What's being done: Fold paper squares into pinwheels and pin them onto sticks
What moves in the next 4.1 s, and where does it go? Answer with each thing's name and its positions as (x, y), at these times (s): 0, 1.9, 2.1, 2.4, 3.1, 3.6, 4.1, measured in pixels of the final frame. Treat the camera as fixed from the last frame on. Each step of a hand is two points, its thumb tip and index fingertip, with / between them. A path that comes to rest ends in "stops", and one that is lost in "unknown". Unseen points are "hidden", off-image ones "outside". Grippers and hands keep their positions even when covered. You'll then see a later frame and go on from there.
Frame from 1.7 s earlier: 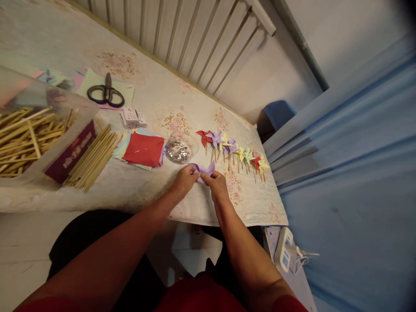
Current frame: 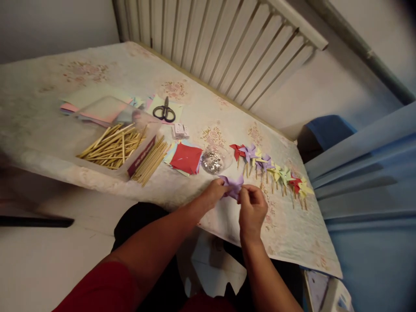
thin wooden stick: hidden (143, 198) (235, 195) (252, 204) (240, 206) (235, 206) (259, 205)
right hand: (243, 189)/(241, 189) (148, 193)/(142, 197) (234, 192)/(237, 194) (263, 201)/(266, 202) (252, 199)/(255, 207) (232, 208)/(228, 205) (259, 204)/(257, 197)

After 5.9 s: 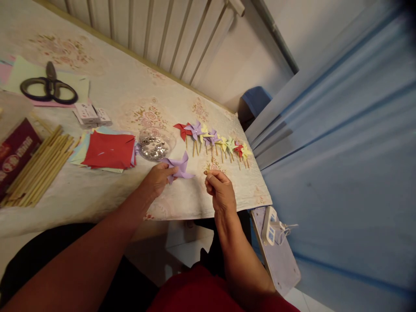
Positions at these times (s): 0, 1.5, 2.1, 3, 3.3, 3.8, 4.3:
thin wooden stick: (209, 178) (201, 198) (198, 198) (204, 186) (207, 179) stops
right hand: (208, 174)/(206, 174) (210, 184)/(211, 180) (197, 204)/(189, 198) unknown

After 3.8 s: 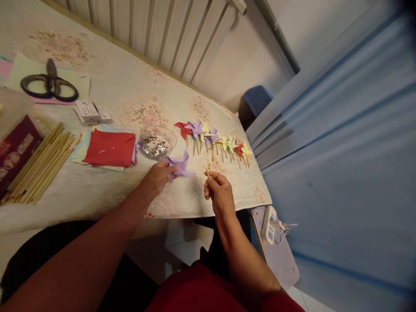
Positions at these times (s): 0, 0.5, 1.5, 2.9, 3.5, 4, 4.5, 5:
purple paper pinwheel: (178, 167) (179, 167) (179, 168) (176, 177) (166, 183) (166, 186) stops
thin wooden stick: (209, 179) (207, 179) (206, 179) (214, 187) (230, 196) (235, 202) (236, 205) (236, 206)
left hand: (182, 167)/(179, 165) (183, 167)/(178, 167) (181, 167)/(178, 167) (177, 177)/(175, 173) (168, 182)/(164, 180) (168, 186)/(164, 183) stops
right hand: (207, 178)/(207, 175) (206, 177)/(208, 181) (204, 177)/(204, 177) (214, 182)/(212, 187) (231, 191)/(226, 193) (236, 196)/(230, 198) (238, 201)/(229, 197) (238, 199)/(231, 202)

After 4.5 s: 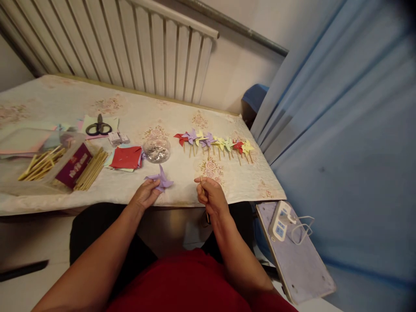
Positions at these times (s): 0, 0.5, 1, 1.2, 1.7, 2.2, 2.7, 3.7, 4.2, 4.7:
purple paper pinwheel: (161, 181) (161, 181) (161, 182) (161, 181) (161, 181) (168, 185) (175, 194) (162, 199) stops
thin wooden stick: (202, 186) (201, 186) (201, 187) (201, 187) (200, 187) (195, 188) (183, 194) (172, 200) stops
left hand: (162, 181)/(159, 179) (162, 181)/(161, 179) (163, 181)/(161, 178) (163, 181)/(161, 178) (162, 181)/(160, 178) (169, 186)/(169, 183) (177, 193)/(173, 195) (171, 197)/(162, 199) stops
right hand: (200, 182)/(197, 180) (200, 180)/(198, 184) (200, 180)/(198, 185) (199, 182)/(196, 182) (199, 185)/(195, 182) (195, 185)/(191, 179) (183, 192)/(186, 195) (170, 199)/(175, 202) stops

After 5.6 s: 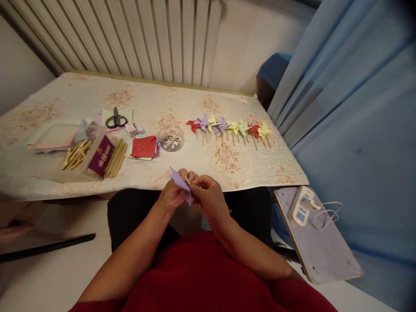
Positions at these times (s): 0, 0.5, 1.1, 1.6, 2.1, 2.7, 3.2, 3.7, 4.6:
purple paper pinwheel: (181, 184) (181, 183) (182, 183) (189, 182) (194, 174) (191, 170) (191, 171) (190, 170) (210, 158)
thin wooden stick: (190, 185) (190, 184) (190, 186) (196, 186) (199, 189) (199, 185) (198, 185) (198, 185) (217, 174)
left hand: (187, 182)/(182, 184) (188, 183)/(183, 184) (190, 181)/(184, 182) (193, 180)/(189, 179) (196, 174)/(192, 173) (194, 167)/(186, 172) (195, 167)/(187, 172) (193, 169)/(187, 172) (172, 167)/(172, 166)
right hand: (188, 185)/(193, 186) (189, 186)/(195, 186) (189, 187)/(193, 187) (192, 184)/(196, 186) (197, 184)/(199, 183) (200, 188)/(201, 190) (200, 189)/(201, 191) (201, 190)/(202, 192) (220, 176)/(218, 179)

